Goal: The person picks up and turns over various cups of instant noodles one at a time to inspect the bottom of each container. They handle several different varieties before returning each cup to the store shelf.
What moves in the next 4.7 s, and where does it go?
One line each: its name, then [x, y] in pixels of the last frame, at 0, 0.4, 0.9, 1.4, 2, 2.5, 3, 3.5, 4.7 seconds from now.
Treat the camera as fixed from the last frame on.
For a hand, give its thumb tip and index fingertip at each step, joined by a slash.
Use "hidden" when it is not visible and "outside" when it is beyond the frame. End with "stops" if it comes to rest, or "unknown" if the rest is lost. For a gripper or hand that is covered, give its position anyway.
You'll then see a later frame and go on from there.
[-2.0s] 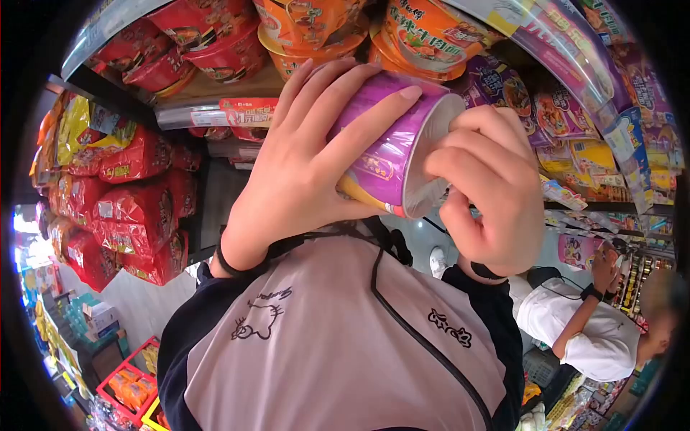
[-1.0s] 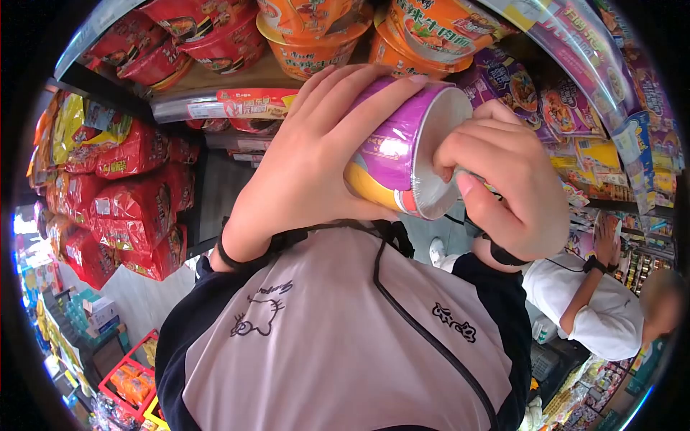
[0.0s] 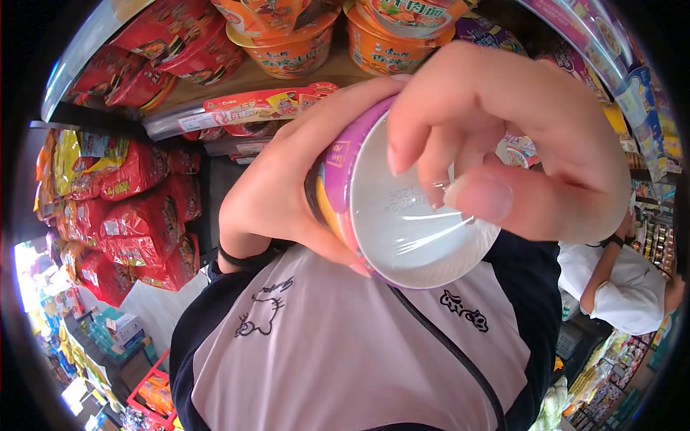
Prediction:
purple instant noodle cup: [404, 189] [418, 213] [417, 211] [423, 202] [460, 146] [499, 143] [511, 152] [521, 133] [523, 42]
orange noodle cup with green lettering: [410, 11] [410, 11] [410, 11] [410, 11] [410, 11] [410, 11] [410, 11] [410, 11] [459, 5]
left hand: [366, 266]/[407, 89] [344, 272]/[396, 118] [366, 251]/[403, 109] [387, 263]/[399, 105] [432, 191]/[488, 187] [472, 223]/[454, 79] [476, 235]/[434, 101] [464, 216]/[482, 143] [451, 31]/outside
right hand: [474, 187]/[417, 147] [541, 238]/[415, 137] [433, 268]/[407, 80] [446, 201]/[405, 94] [525, 134]/[476, 99] [532, 154]/[503, 115] [504, 194]/[503, 150] [512, 173]/[527, 141] [538, 65]/[559, 55]

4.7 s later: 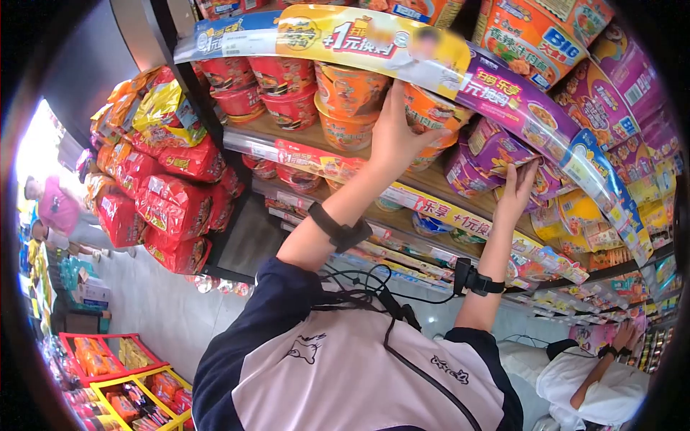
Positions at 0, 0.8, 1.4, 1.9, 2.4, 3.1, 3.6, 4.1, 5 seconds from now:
orange noodle cup with green lettering: [433, 112] [400, 204] [412, 213] [415, 213] [404, 219] [387, 223] [382, 223] [410, 192] [436, 124]
left hand: [445, 134]/[398, 77] [347, 247]/[317, 138] [325, 275]/[312, 151] unknown
right hand: [512, 164]/[535, 155] [415, 244]/[444, 197] [429, 220]/[428, 223] [414, 221]/[420, 214] [407, 225]/[417, 208] [400, 226]/[413, 195] [399, 228]/[397, 191] [424, 243]/[437, 188] [420, 146]/[465, 119]

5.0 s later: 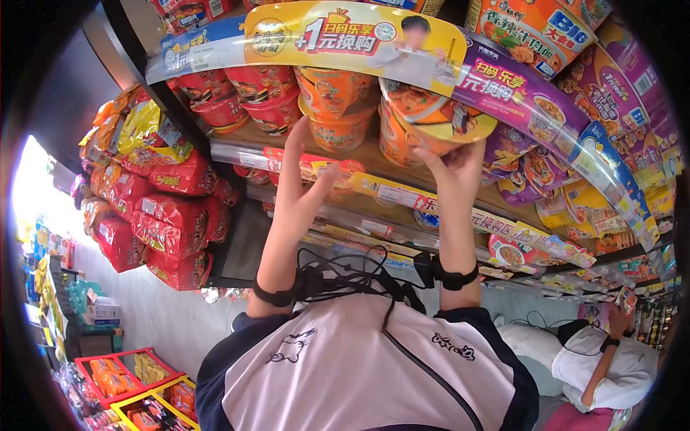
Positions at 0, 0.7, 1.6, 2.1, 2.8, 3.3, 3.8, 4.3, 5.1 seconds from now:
orange noodle cup with green lettering: [431, 121] [423, 108] [417, 110] stops
orange noodle cup with printed figure: [334, 92] [331, 96] [393, 203] [413, 215] [379, 171] [341, 119] [325, 87] [323, 90] [317, 89]
red instant noodle cup: [262, 84] [262, 84] [262, 84] [262, 84] [262, 84] [262, 84] [252, 84] [232, 96] [238, 162]
left hand: [337, 167]/[303, 119] [351, 112]/[282, 76] [374, 284]/[306, 175] [368, 323]/[328, 202] [353, 254]/[309, 161] [311, 190]/[267, 119] [262, 98]/[216, 70] [242, 122]/[204, 90] [179, 238]/[176, 131]
right hand: [415, 149]/[463, 113] [412, 113]/[458, 95] [409, 247]/[455, 176] [430, 238]/[424, 184] [398, 234]/[424, 153] [332, 176]/[378, 116] [312, 98]/[361, 65] [312, 100]/[362, 68] [272, 192]/[292, 160]

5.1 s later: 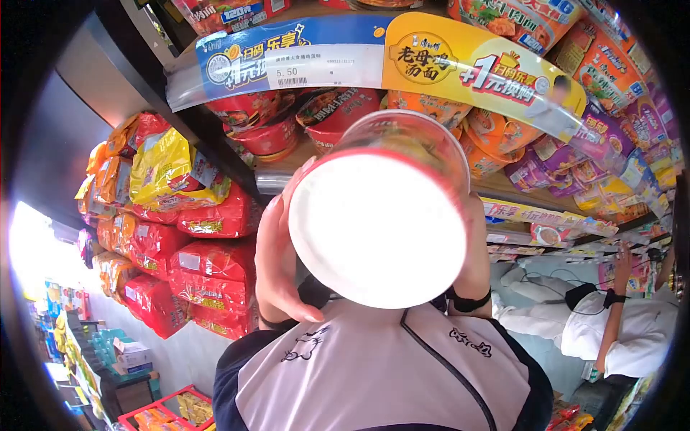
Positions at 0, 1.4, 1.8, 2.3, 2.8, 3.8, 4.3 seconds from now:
orange noodle cup with printed figure: [429, 109] [429, 109] [429, 109] [429, 109] [432, 122] [437, 204] [431, 222]
red instant noodle cup: [383, 215] [325, 158] [305, 123] [329, 104] [339, 104] stops
left hand: [326, 325]/[285, 185] [337, 226]/[314, 177] [332, 164]/[297, 137] [350, 111]/[286, 88] [436, 150]/[388, 90] [388, 248]/[361, 154] [369, 300]/[317, 164]
right hand: [418, 241]/[426, 200] [394, 226]/[396, 187] [389, 197]/[381, 182] [389, 199]/[382, 179] [388, 201]/[388, 189] [441, 204]/[463, 157] [459, 251]/[481, 209]

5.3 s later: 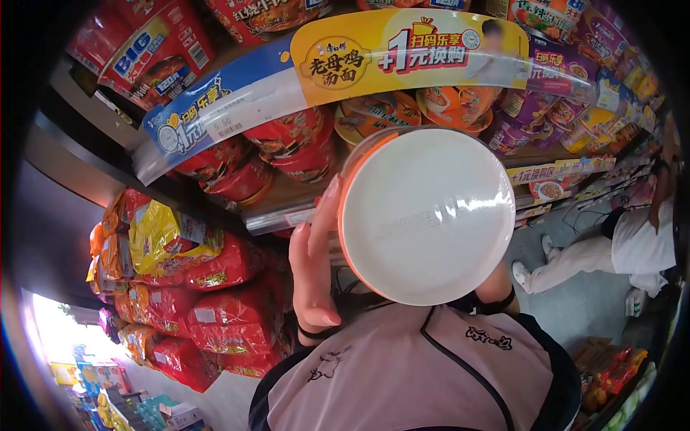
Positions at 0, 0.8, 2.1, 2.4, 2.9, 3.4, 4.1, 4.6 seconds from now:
orange noodle cup with green lettering: [457, 105] [457, 105] [457, 105] [457, 105] [457, 105] [473, 110] [438, 207] [410, 227]
orange noodle cup with printed figure: [425, 213] [408, 191] [378, 128] [374, 116] stops
right hand: [418, 208]/[403, 177] [444, 217]/[461, 154] [379, 128]/[417, 76] [372, 120]/[417, 74] [455, 115]/[483, 95] [475, 117]/[518, 83] [513, 221]/[467, 183] [466, 208]/[438, 211]

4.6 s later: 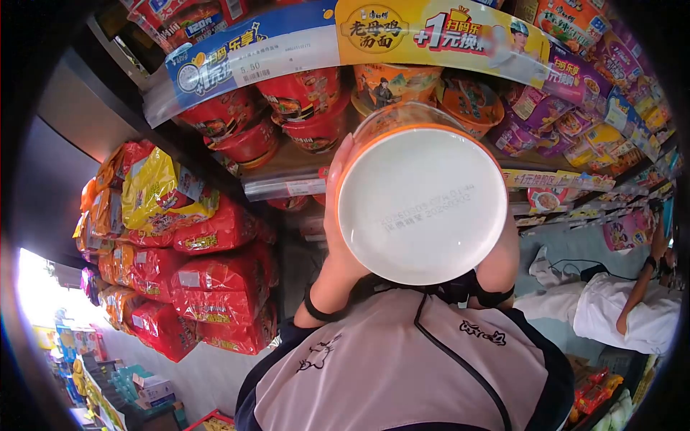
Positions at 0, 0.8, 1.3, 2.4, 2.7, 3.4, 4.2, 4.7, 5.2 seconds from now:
orange noodle cup with green lettering: [422, 197] [481, 178] [509, 124] [480, 88] [472, 88] stops
orange noodle cup with printed figure: [396, 84] [396, 84] [396, 84] [396, 84] [394, 90] [414, 195] [367, 188] [376, 191] [430, 182]
left hand: [412, 216]/[346, 153] [426, 190]/[422, 140] [424, 215]/[424, 167] [415, 215]/[421, 175] [413, 214]/[418, 175] [305, 194]/[301, 151] [366, 238]/[303, 168] [390, 245]/[313, 151] [395, 254]/[356, 187]
right hand: [473, 193]/[443, 195] [503, 175]/[497, 126] [522, 161]/[536, 128] [414, 114]/[464, 73] [394, 100]/[444, 55] [484, 232]/[461, 116] [421, 239]/[421, 206] [418, 236]/[418, 203] [419, 220]/[415, 173]

